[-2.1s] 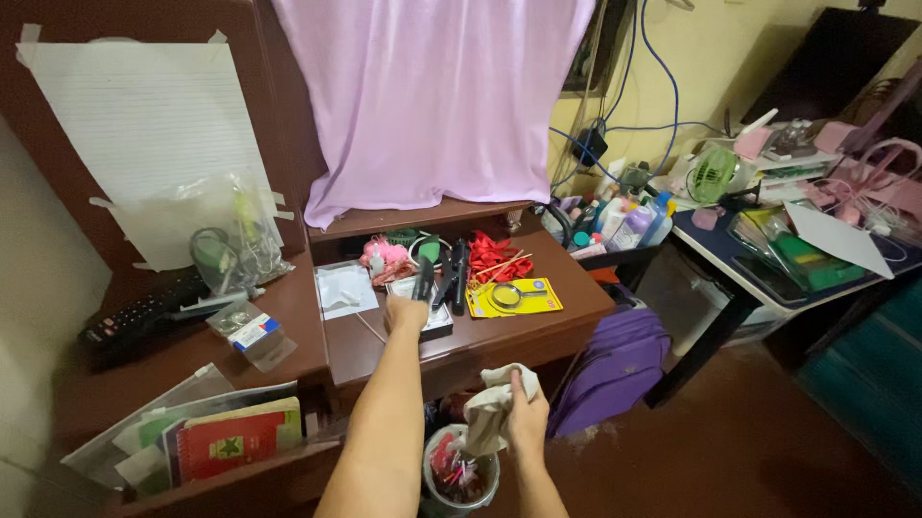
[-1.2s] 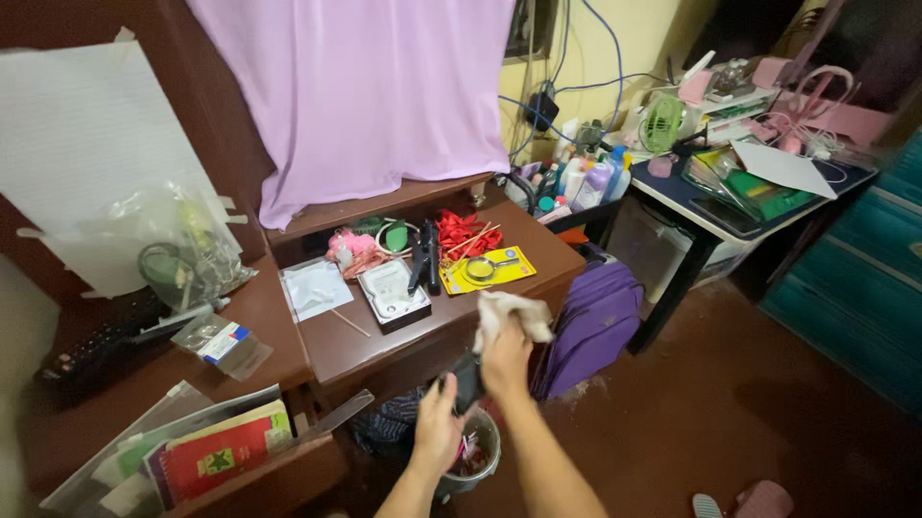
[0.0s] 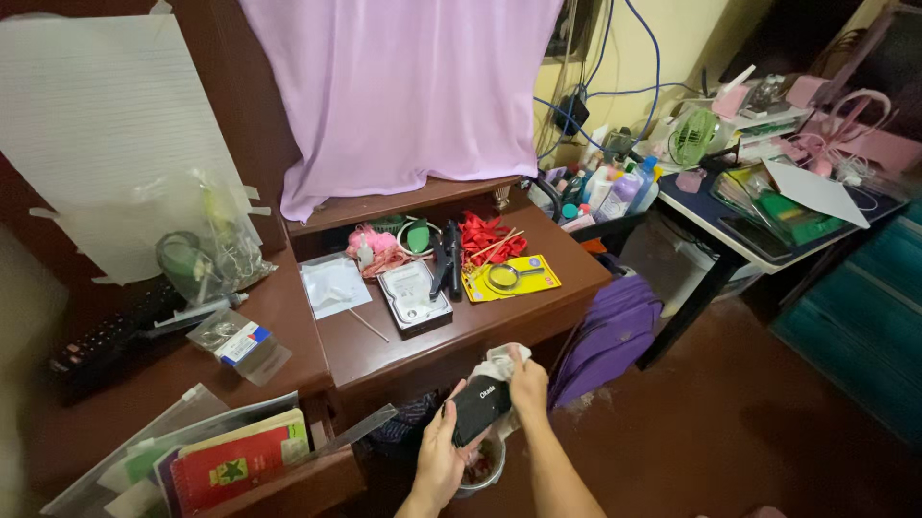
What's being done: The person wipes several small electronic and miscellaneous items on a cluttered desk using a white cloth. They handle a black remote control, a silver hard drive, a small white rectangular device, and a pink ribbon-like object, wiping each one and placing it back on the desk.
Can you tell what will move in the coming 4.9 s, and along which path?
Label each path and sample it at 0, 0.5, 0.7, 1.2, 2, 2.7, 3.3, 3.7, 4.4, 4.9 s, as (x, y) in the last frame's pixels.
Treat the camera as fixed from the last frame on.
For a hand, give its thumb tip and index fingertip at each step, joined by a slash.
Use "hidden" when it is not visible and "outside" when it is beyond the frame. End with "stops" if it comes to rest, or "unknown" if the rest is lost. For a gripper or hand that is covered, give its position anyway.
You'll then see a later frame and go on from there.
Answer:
white cloth: (501, 361) (508, 365) (507, 375) (479, 357) (475, 374) (501, 398) (447, 425) (456, 419) (453, 417) (458, 396)
black Okada pouch: (478, 407) (482, 397) (469, 390) (461, 439) (468, 442) (455, 431) (430, 408) (437, 425) (433, 399) (439, 389)
left hand: (446, 400)/(465, 382) (439, 386)/(449, 379) (450, 390)/(434, 377) (444, 406)/(469, 395) (461, 400)/(444, 381) (425, 396)/(462, 389) (425, 391)/(440, 383) (429, 392)/(446, 383) (439, 395)/(452, 389) (440, 389)/(456, 385)
right hand: (513, 346)/(512, 364) (513, 370)/(507, 368) (489, 391)/(489, 388) (460, 364)/(459, 356) (475, 383)/(472, 377) (491, 399)/(508, 360) (442, 428)/(449, 417) (450, 423)/(453, 416) (452, 420)/(455, 415) (453, 396)/(458, 393)

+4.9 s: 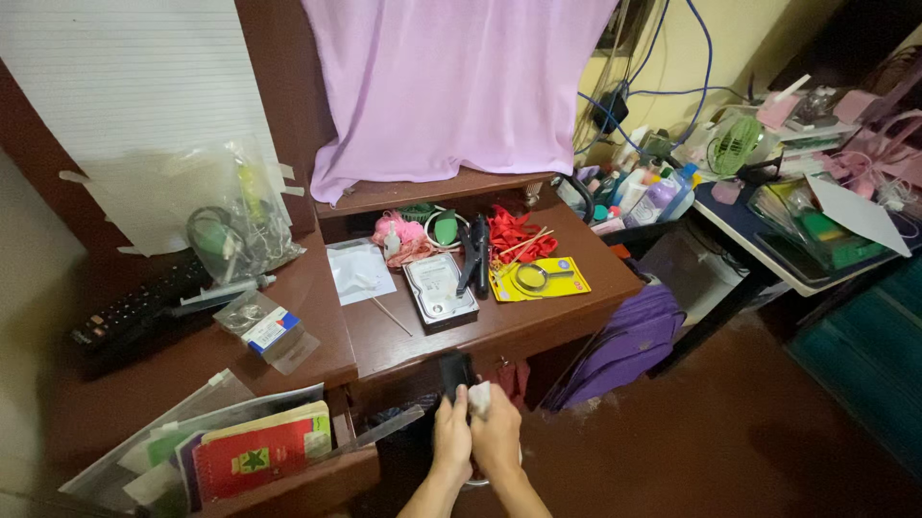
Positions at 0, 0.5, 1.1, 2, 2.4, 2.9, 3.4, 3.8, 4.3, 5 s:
white cloth: (480, 399) (523, 395) (456, 407) (473, 373) (482, 401) (497, 393) (486, 369) (454, 379) (525, 396) (468, 382)
black Okada pouch: (458, 388) (476, 402) (456, 374) (462, 421) (462, 420) (466, 416) (472, 425) (466, 449) (479, 419) (469, 451)
left hand: (460, 389)/(475, 385) (468, 393)/(475, 388) (472, 401)/(478, 391) (466, 411)/(471, 398) (465, 414)/(473, 399) (466, 410)/(471, 396) (448, 386)/(484, 392) (452, 398)/(476, 391) (463, 391)/(473, 380) (448, 397)/(468, 389)
right hand: (475, 398)/(480, 396) (511, 388)/(506, 384) (466, 404)/(466, 381) (492, 383)/(481, 352) (500, 416)/(488, 390) (513, 411)/(511, 389) (502, 374)/(502, 352) (448, 380)/(456, 363) (543, 380)/(540, 362) (466, 383)/(460, 354)

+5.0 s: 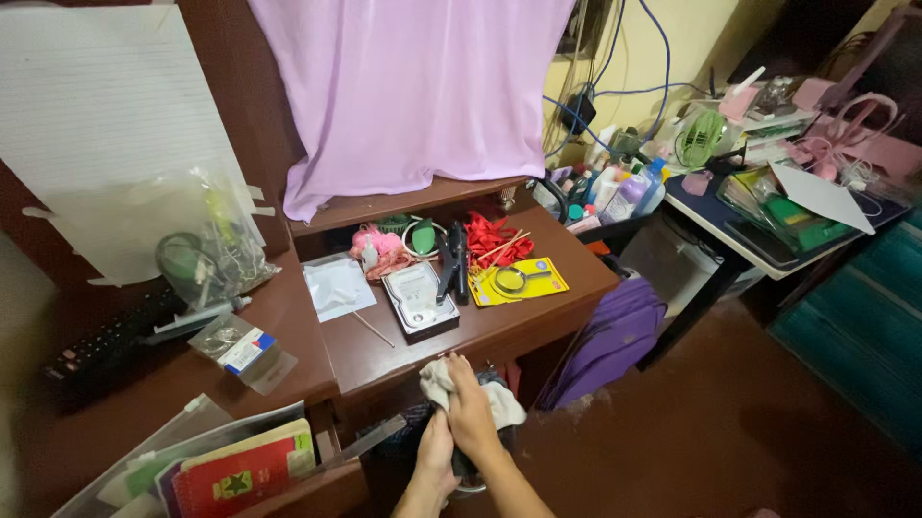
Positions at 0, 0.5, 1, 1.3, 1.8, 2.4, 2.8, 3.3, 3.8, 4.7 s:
white cloth: (458, 388) (463, 390) (458, 409) (470, 379) (563, 438) (500, 458) (494, 452) (500, 452) (535, 451) (515, 453)
black Okada pouch: (464, 458) (461, 418) (458, 379) (473, 447) (474, 422) (473, 420) (471, 425) (467, 427) (465, 426) (476, 424)
left hand: (440, 405)/(460, 396) (444, 399)/(463, 387) (428, 389)/(458, 389) (447, 399)/(475, 388) (445, 389)/(477, 391) (458, 393)/(478, 381) (458, 395)/(476, 379) (456, 394)/(477, 379) (455, 393)/(465, 373) (462, 392)/(481, 372)
right hand: (456, 390)/(449, 362) (457, 403)/(458, 370) (467, 451)/(456, 413) (462, 392)/(461, 358) (562, 376)/(568, 404) (487, 436)/(488, 417) (485, 444)/(483, 417) (487, 451)/(480, 418) (485, 453)/(477, 417) (496, 452)/(488, 415)

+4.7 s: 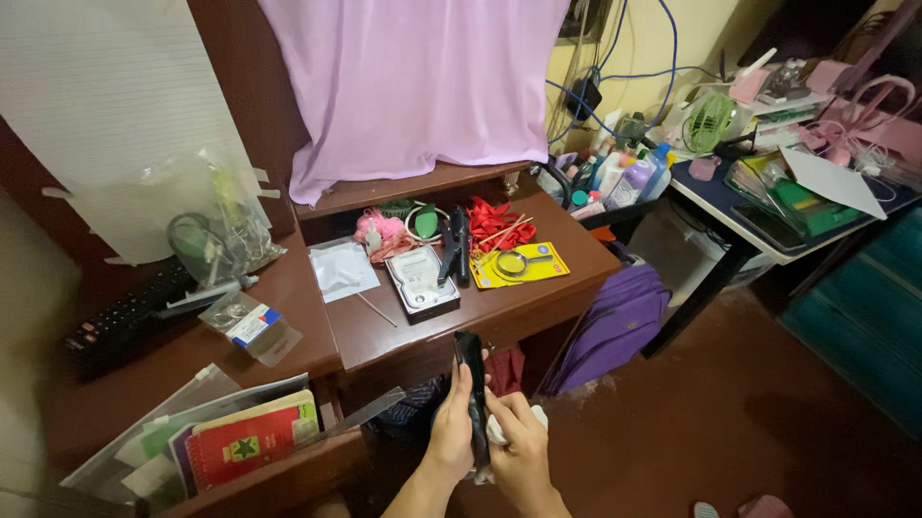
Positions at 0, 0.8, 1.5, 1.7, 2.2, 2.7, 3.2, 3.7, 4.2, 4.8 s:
white cloth: (511, 426) (543, 431) (500, 460) (489, 462) (368, 407) (357, 404) (365, 397) (376, 394) stops
black Okada pouch: (473, 397) (472, 383) (455, 379) (435, 369) (212, 374) (66, 414) (151, 368) stops
left hand: (460, 368)/(480, 349) (462, 370)/(487, 356) (446, 354)/(454, 333) (421, 341)/(423, 323) (163, 371)/(136, 336) (45, 429)/outside (124, 388)/(58, 361) (152, 333)/(156, 325) (138, 345)/(122, 301) (135, 357)/(172, 321)
right hand: (493, 426)/(485, 389) (491, 437)/(486, 393) (493, 412)/(493, 392) (474, 404)/(467, 398) (349, 337)/(341, 327) (336, 327)/(325, 328) (346, 322)/(337, 323) (357, 319)/(347, 323) (366, 316)/(356, 319) (365, 317)/(355, 317)

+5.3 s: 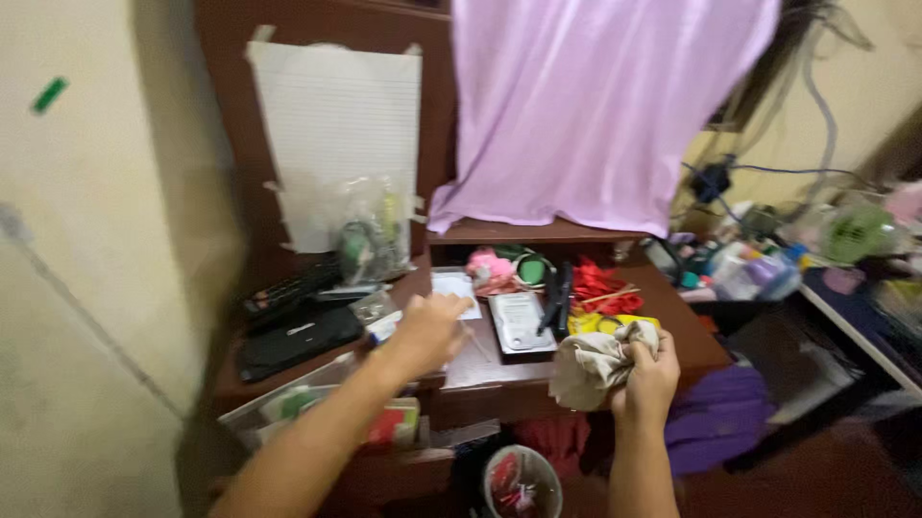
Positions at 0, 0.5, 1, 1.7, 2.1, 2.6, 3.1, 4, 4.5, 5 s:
white cloth: (594, 366) (648, 441) (629, 432) (613, 340) (604, 366) (611, 436) (615, 456) (646, 405) (619, 394) (617, 401)
slim black folding tool: (549, 305) (549, 305) (551, 297) (653, 302) (647, 319) (599, 366) (605, 382) (622, 427) (600, 439) (598, 443)
left hand: (469, 337)/(469, 309) (564, 341)/(549, 332) (536, 316)/(532, 312) (608, 379)/(616, 368) (609, 396)/(614, 386) (614, 398)/(618, 387) (621, 415)/(623, 400) (630, 428)/(631, 409) (616, 443)/(614, 419) (609, 459)/(602, 439)
right hand: (626, 344)/(638, 327) (694, 419)/(692, 404) (660, 415)/(663, 405) (634, 340)/(619, 336) (630, 369)/(611, 358) (627, 404)/(610, 406) (626, 431)/(609, 436) (670, 411)/(647, 407) (626, 388)/(609, 388) (622, 390)/(616, 386)

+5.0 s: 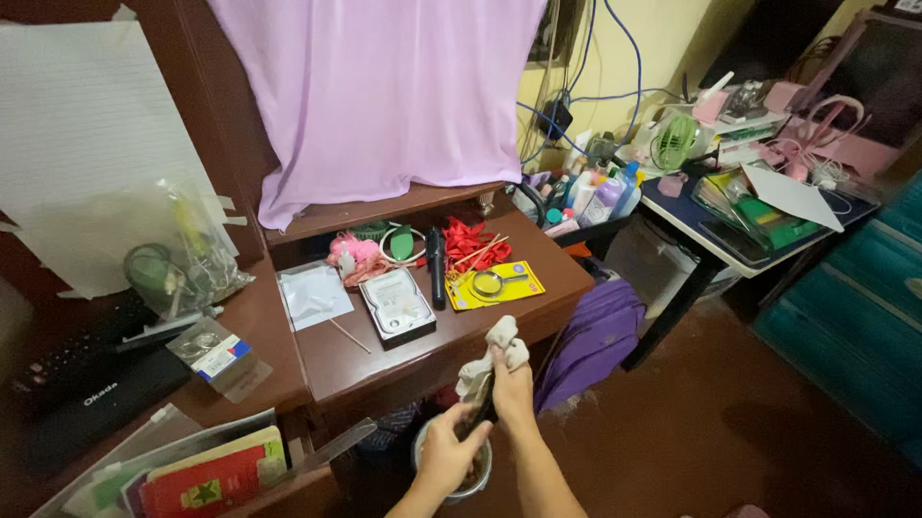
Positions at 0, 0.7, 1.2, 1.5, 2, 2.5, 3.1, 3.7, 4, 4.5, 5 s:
white cloth: (493, 360) (475, 360) (463, 383) (491, 391) (478, 415) (521, 415) (487, 404) (371, 346) (383, 341) (416, 346) (483, 368)
slim black folding tool: (477, 410) (463, 407) (473, 351) (466, 376) (428, 376) (468, 406) (384, 416) outside outside outside outside
left hand: (488, 424)/(481, 404) (467, 429)/(462, 402) (462, 406)/(462, 412) (459, 390)/(448, 383) (432, 347)/(442, 373) (480, 393)/(477, 382) (396, 404)/(384, 389) (95, 365)/(79, 348) (106, 369)/(90, 350) (156, 364)/(125, 324) (362, 366)/(350, 331)
right hand: (494, 348)/(491, 345) (480, 349)/(483, 345) (479, 376)/(474, 378) (487, 385)/(478, 380) (474, 421)/(465, 414) (519, 409)/(516, 407) (475, 388)/(470, 377) (369, 333)/(368, 324) (388, 324)/(388, 310) (453, 300)/(422, 305) (490, 347)/(492, 334)

